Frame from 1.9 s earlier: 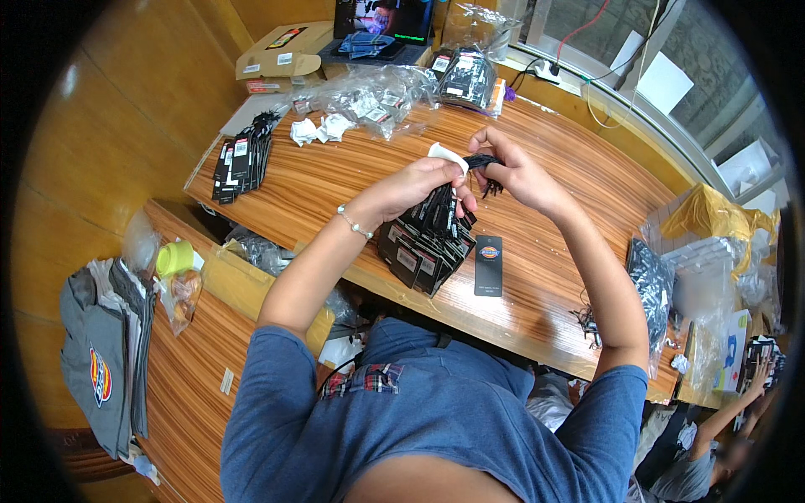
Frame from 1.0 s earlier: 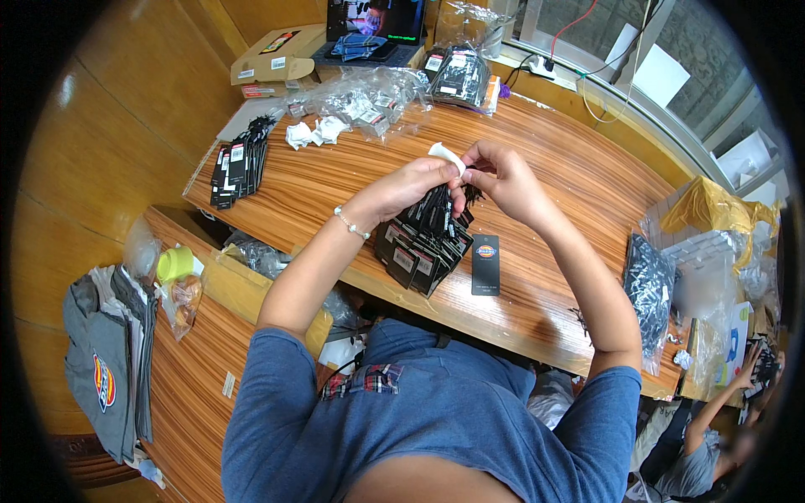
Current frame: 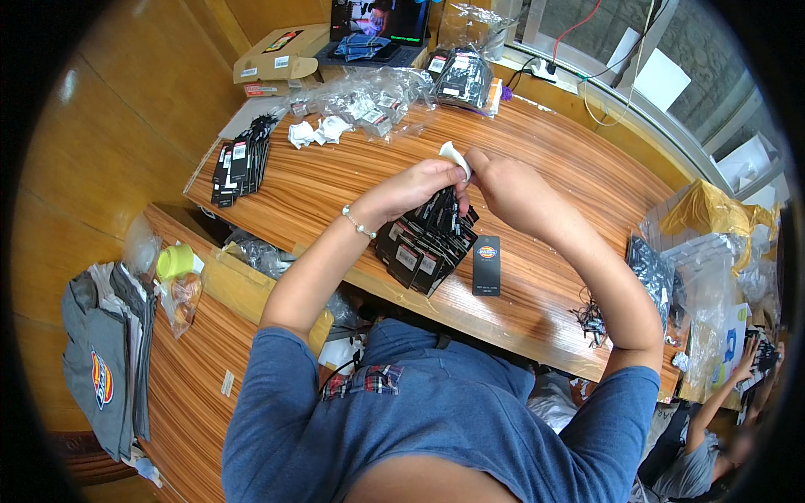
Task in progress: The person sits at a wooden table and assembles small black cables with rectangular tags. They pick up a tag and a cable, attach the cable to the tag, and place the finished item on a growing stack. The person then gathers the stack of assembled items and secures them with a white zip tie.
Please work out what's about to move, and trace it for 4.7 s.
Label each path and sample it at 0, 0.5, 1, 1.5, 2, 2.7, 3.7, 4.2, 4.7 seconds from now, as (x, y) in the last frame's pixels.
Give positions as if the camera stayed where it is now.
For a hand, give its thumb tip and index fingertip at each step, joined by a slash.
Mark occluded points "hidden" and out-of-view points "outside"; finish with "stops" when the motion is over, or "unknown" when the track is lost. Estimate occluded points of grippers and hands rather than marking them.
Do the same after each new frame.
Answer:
bundle of black tags with cords: (428, 243) (425, 245) (427, 243) (427, 243) (429, 242) (455, 246) (402, 233) (353, 237) (296, 287)
white tie strip: (455, 157) (470, 170) (465, 167) (463, 167) (461, 170) (466, 178) (447, 228) (422, 222) (357, 166)
left hand: (465, 169)/(463, 191) (467, 179)/(455, 201) (461, 173)/(460, 195) (461, 184)/(474, 195) (454, 176)/(453, 175) (468, 198)/(467, 190) (464, 245)/(495, 239) (445, 246)/(469, 241) (442, 226)/(449, 218)
right hand: (480, 184)/(478, 169) (473, 192)/(462, 202) (465, 177)/(466, 195) (466, 179)/(472, 197) (467, 176)/(481, 195) (465, 167)/(470, 187) (411, 172)/(426, 195) (348, 147)/(387, 172) (312, 147)/(374, 187)

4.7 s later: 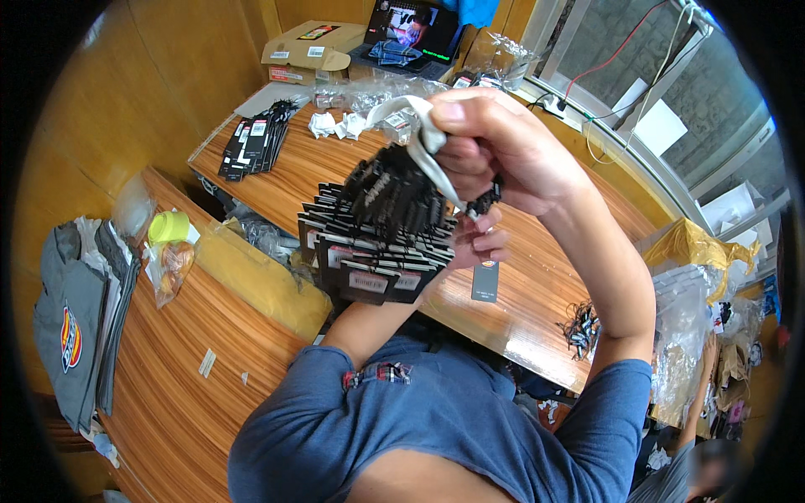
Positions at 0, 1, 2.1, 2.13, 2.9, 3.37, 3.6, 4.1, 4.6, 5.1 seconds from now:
bundle of black tags with cords: (377, 233) (424, 206) (414, 217) (414, 217) (415, 213) stops
white tie strip: (425, 148) (392, 159) (423, 153) (424, 152) (361, 185) (375, 185) (372, 182) (365, 184) (378, 184) (386, 190)
left hand: (471, 222)/(480, 214) (361, 152)/(355, 152) (422, 150)/(425, 155) (421, 144)/(424, 149) (431, 134)/(421, 152) (417, 126)/(422, 131) (415, 130)/(410, 136) (419, 156)/(423, 155) (421, 137)/(424, 138) (421, 139)/(427, 139)
right hand: (435, 113)/(470, 160) (446, 160)/(454, 177) (426, 163)/(434, 178) (427, 163)/(436, 179) (437, 163)/(441, 161) (429, 159)/(435, 159) (431, 158)/(436, 159) (430, 163)/(435, 163) (434, 160)/(442, 153) (436, 151)/(446, 146)

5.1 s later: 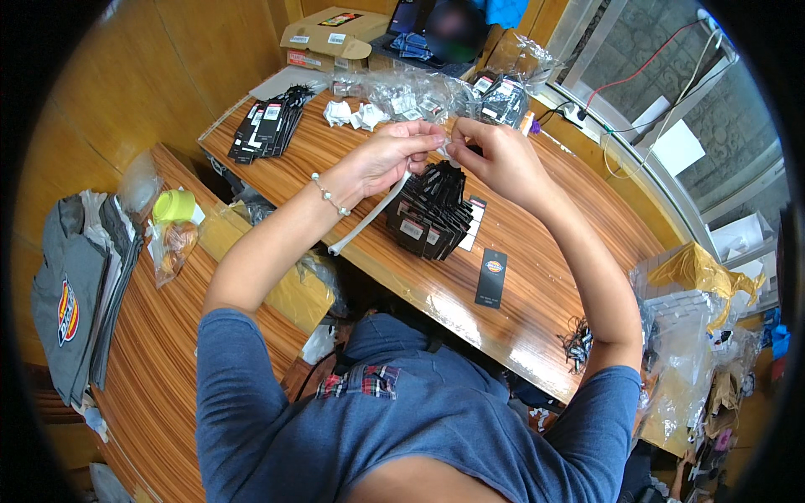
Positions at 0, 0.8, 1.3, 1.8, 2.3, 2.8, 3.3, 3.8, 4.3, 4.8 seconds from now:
bundle of black tags with cords: (430, 214) (434, 213) (439, 215) (440, 211) (440, 210) (434, 212) (450, 201) (425, 229) (432, 229) (433, 229)
white tie strip: (398, 187) (453, 146) (460, 149) (414, 181) (406, 176) (444, 141) (396, 113) (442, 167) (449, 169) (452, 175)
left hand: (438, 137)/(443, 137) (451, 154)/(454, 150) (454, 147)/(453, 144) (452, 144)/(460, 138) (449, 147)/(452, 146) (434, 123)/(435, 121) (381, 97)/(390, 104) (437, 187)/(433, 163) (439, 182)/(438, 175) (448, 177)/(436, 181)
right hand: (452, 151)/(463, 147) (457, 157)/(462, 148) (459, 154)/(459, 146) (465, 145)/(462, 143) (467, 161)/(463, 163) (461, 194)/(461, 194) (479, 139)/(473, 142) (457, 142)/(453, 148) (455, 148)/(452, 154) (460, 154)/(457, 157)

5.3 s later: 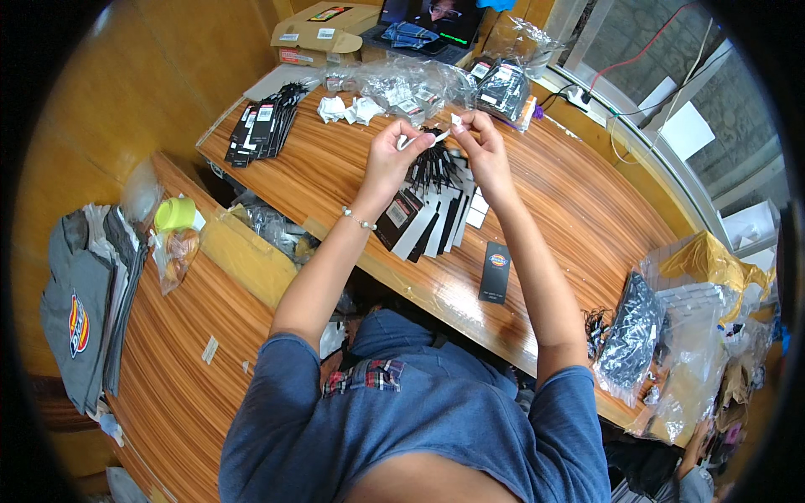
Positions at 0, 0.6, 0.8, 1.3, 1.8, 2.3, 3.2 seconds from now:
white tie strip: (438, 137) (427, 143) (427, 149) (421, 147) (373, 187) (380, 182) (386, 162)
left hand: (434, 138)/(422, 143) (417, 138)/(406, 144) (413, 141)/(402, 153) (413, 143)/(412, 146) (393, 143)/(395, 149) (377, 153)/(372, 138) (401, 134)/(412, 144)
right hand: (454, 125)/(454, 126) (447, 135)/(447, 137) (446, 140)/(446, 141) (459, 141)/(456, 138) (578, 304)/(573, 303) (519, 279)/(516, 280) (432, 155)/(433, 149)

